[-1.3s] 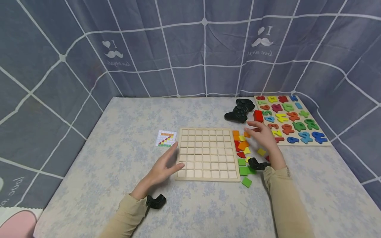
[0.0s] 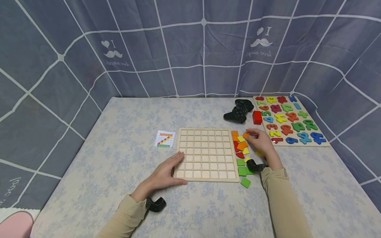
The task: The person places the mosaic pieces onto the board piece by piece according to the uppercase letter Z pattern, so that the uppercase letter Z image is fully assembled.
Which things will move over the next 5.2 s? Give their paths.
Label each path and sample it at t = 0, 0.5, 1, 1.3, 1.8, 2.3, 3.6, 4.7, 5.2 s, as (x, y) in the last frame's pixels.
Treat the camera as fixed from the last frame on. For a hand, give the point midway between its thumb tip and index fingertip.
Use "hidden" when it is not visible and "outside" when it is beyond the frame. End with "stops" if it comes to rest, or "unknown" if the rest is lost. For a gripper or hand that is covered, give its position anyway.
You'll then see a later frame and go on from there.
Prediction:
orange square tile: (246, 136) (246, 136) (244, 133) (226, 134) (193, 137) (190, 138) stops
right hand: (245, 134) (244, 135) (242, 133) (226, 132) (193, 133) (191, 135) (238, 137) (238, 145) (239, 145)

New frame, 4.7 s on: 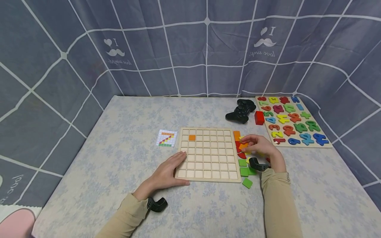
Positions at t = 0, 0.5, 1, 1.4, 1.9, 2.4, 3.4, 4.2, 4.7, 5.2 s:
orange square tile: (243, 146) (243, 145) (243, 144) (239, 142) (219, 138) (202, 136) (199, 138) stops
right hand: (240, 145) (241, 145) (240, 144) (238, 140) (219, 135) (202, 134) (221, 127) (236, 127) (235, 130) (235, 131)

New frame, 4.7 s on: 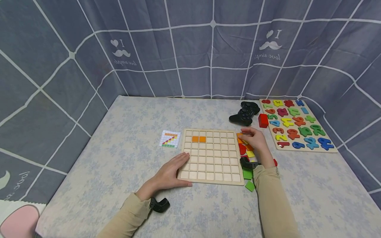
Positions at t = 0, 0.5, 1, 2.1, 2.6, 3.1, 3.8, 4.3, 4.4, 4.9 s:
orange square tile: (239, 136) (240, 136) (240, 135) (236, 133) (217, 134) (209, 139) stops
right hand: (238, 133) (239, 133) (239, 134) (235, 131) (217, 131) (209, 136) (227, 130) (243, 133) (245, 136) (247, 143)

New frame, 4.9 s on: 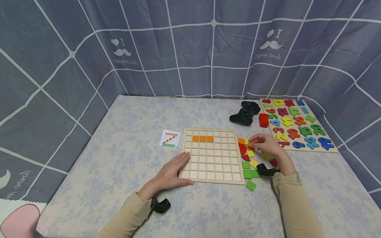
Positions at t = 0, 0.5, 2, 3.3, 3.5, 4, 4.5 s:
orange square tile: (250, 147) (249, 147) (251, 147) (221, 139) (219, 139) stops
right hand: (247, 143) (248, 144) (249, 147) (221, 135) (219, 136) (220, 135) (231, 132)

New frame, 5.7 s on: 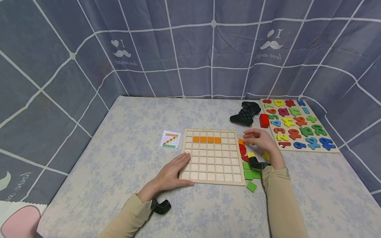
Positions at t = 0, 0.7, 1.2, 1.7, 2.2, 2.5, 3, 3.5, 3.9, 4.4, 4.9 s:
orange square tile: (241, 141) (242, 142) (242, 141) (243, 140) (240, 139) (232, 140) (225, 140) stops
right hand: (243, 136) (241, 140) (241, 141) (243, 140) (241, 137) (233, 138) (225, 138) (225, 138) (235, 134) (244, 135) (245, 138)

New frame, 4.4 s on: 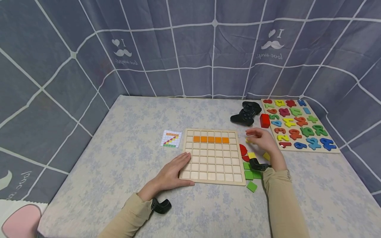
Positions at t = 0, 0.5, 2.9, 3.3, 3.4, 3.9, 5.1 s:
yellow square tile: (248, 140) (249, 139) (231, 142) (226, 146) stops
right hand: (245, 135) (246, 138) (230, 140) (225, 143) (225, 144) (234, 136) (247, 153)

